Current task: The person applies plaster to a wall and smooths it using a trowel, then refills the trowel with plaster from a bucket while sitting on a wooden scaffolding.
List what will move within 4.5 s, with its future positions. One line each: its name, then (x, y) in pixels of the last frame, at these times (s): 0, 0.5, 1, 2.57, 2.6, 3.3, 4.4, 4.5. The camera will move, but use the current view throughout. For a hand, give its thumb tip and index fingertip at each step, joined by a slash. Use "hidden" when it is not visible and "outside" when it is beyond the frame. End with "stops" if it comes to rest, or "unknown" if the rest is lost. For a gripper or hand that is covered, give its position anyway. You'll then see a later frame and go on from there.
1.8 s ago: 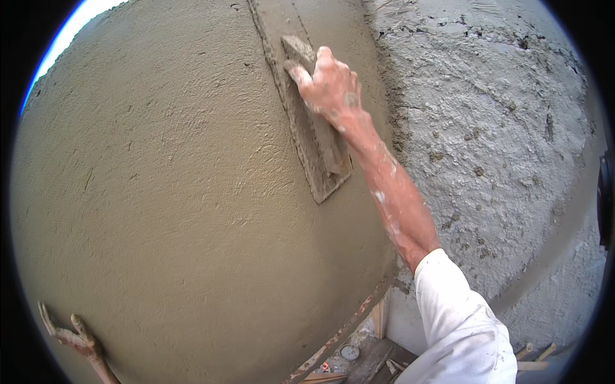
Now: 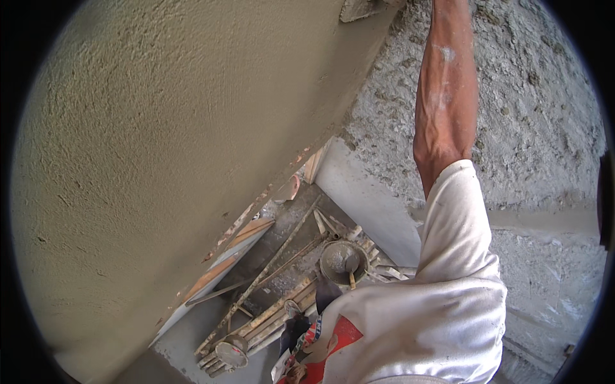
long wooden plastering float: hidden (213, 212) (271, 321) (242, 332) (242, 332) (241, 341) stops
clear plastic cup with red label: hidden hidden hidden (234, 351) (234, 351) (234, 351) (236, 314) (261, 304)

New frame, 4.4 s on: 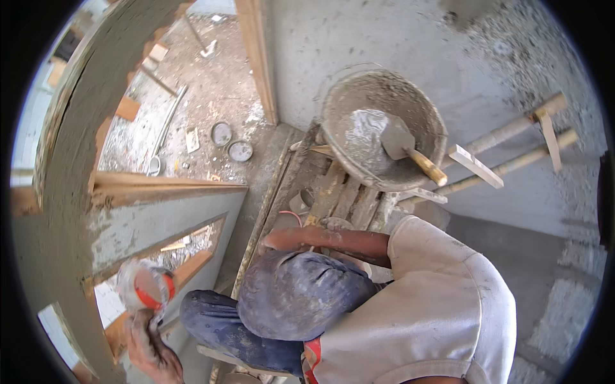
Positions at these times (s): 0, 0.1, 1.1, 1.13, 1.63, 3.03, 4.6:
clear plastic cup with red label: (146, 285) (187, 218) outside outside hidden hidden hidden
mortar bucket: (382, 130) (382, 130) (382, 130) (382, 130) (382, 130) (389, 144) (399, 161)
pointed trowel with wooden handle: (407, 149) (407, 149) (407, 149) (407, 149) (407, 149) (428, 147) (413, 144)
left hand: (145, 344)/(137, 331) (176, 263)/(181, 232) outside outside (172, 382)/(161, 383) (370, 82)/(352, 87) (410, 110)/(394, 112)
right hand: (270, 259)/(262, 253) (281, 250)/(276, 245) (257, 231)/(249, 226) (256, 232)/(248, 227) (265, 224)/(259, 232) (442, 164)/(439, 147) (432, 163)/(431, 154)

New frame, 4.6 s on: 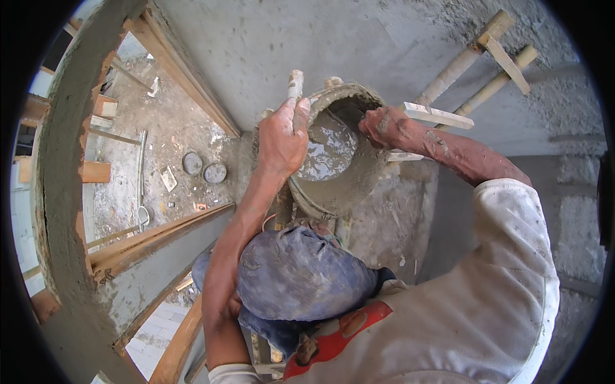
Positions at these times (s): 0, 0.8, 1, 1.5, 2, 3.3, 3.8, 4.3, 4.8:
mortar bucket: (336, 150) (338, 157) (344, 160) (339, 153) (334, 160) (331, 156) (332, 160) (338, 156) (330, 134)
pointed trowel with wooden handle: (352, 121) (346, 181) (337, 192) (322, 165) (344, 138) (326, 185) (338, 144) (337, 145) hidden
left hand: (311, 105)/(304, 110) (293, 120)/(297, 118) (291, 120)/(293, 122) (280, 120)/(285, 126) (285, 125)/(285, 132) (275, 127)/(278, 122) (282, 125)/(283, 122) (283, 120)/(282, 119) (267, 119)/(261, 116)
right hand: (377, 133)/(373, 123) (343, 190)/(350, 193) (330, 191)/(339, 201) (329, 157)/(319, 167) (367, 163)/(367, 150) (329, 190)/(343, 195) (356, 152)/(355, 156) (363, 160)/(365, 159) (350, 157)/(353, 152)

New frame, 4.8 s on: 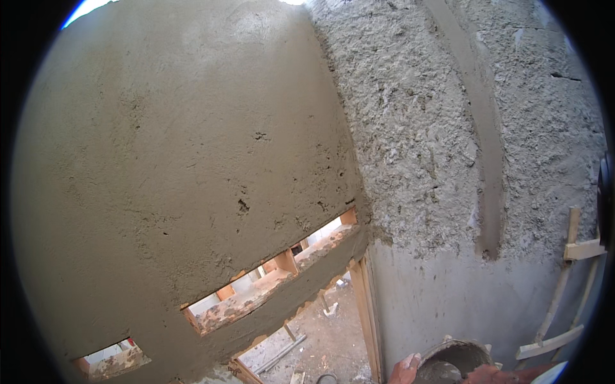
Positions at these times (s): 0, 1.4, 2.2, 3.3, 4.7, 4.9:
mortar bucket: (452, 368) (450, 376) (440, 383) (440, 382) (433, 378) (428, 378)
pointed trowel with wooden handle: hidden hidden outside (459, 364) outside outside
left hand: (418, 357)/(415, 355) (432, 355)/(432, 357) (423, 356)/(423, 361) (415, 361)/(417, 361) (392, 362)/(395, 368) (378, 369)/(382, 373)
right hand: outside (446, 381)/outside outside (476, 373)/(476, 369) outside outside

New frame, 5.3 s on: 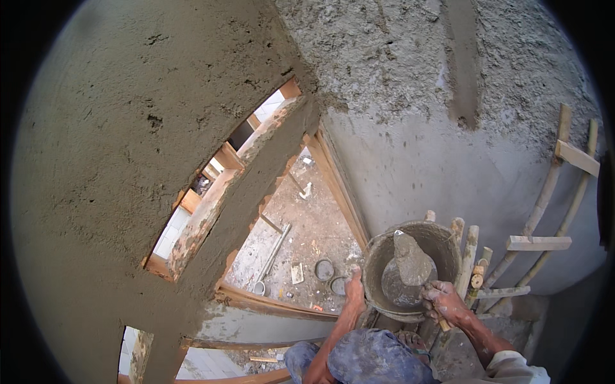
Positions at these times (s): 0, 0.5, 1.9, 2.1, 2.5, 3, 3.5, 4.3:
mortar bucket: (411, 270) (324, 294) (311, 323) (312, 320) (303, 326) (302, 325) (311, 324) (315, 318)
pointed trowel with wooden handle: (418, 270) (435, 90) (330, 337) (330, 335) (333, 201) (380, 49) (330, 308) (325, 323)
left hand: (356, 265)/(365, 270) (279, 302)/(288, 301) (265, 314)/(272, 315) (264, 315)/(272, 317) (256, 329)/(262, 328) (247, 331)/(255, 333) (261, 326)/(270, 330) (269, 318)/(277, 319)
right hand: (427, 293)/(423, 295) (410, 123)/(406, 110) (351, 339)/(356, 336) (350, 340)/(354, 335) (354, 228)/(340, 225) (348, 64)/(363, 60) (354, 315)/(354, 309) (352, 329)/(350, 326)

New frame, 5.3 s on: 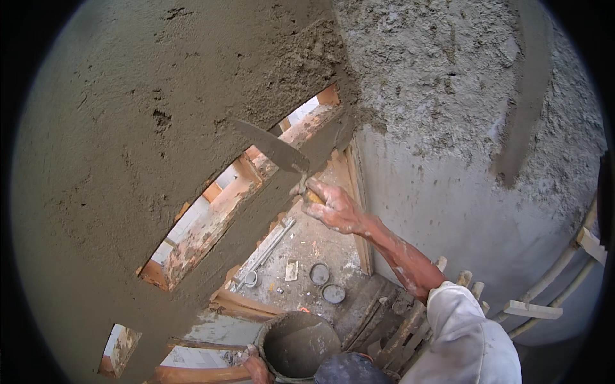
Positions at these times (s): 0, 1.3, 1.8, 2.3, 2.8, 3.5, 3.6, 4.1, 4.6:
mortar bucket: (299, 346) (314, 333) (303, 331) (315, 335) (326, 332) (303, 332) (296, 334) (300, 337) (333, 337)
pointed trowel with wooden handle: (284, 159) (342, 310) (502, 44) (329, 295) (334, 333) (393, 191) (450, 86) (277, 192) (337, 337)
left hand: (248, 344)/(249, 342) (271, 329)/(277, 329) (258, 323)/(263, 325) (276, 331)/(282, 334) (291, 321)/(298, 321) (262, 330)/(269, 330) (260, 331)/(266, 331) (262, 340)/(266, 340) (291, 321)/(297, 323)
right hand: (313, 210)/(301, 189) (361, 328)/(354, 329) (462, 49)/(483, 49) (352, 315)/(348, 308) (346, 344)/(345, 341) (400, 239)/(387, 222) (427, 125)/(430, 107) (309, 236)/(299, 220) (349, 342)/(349, 339)

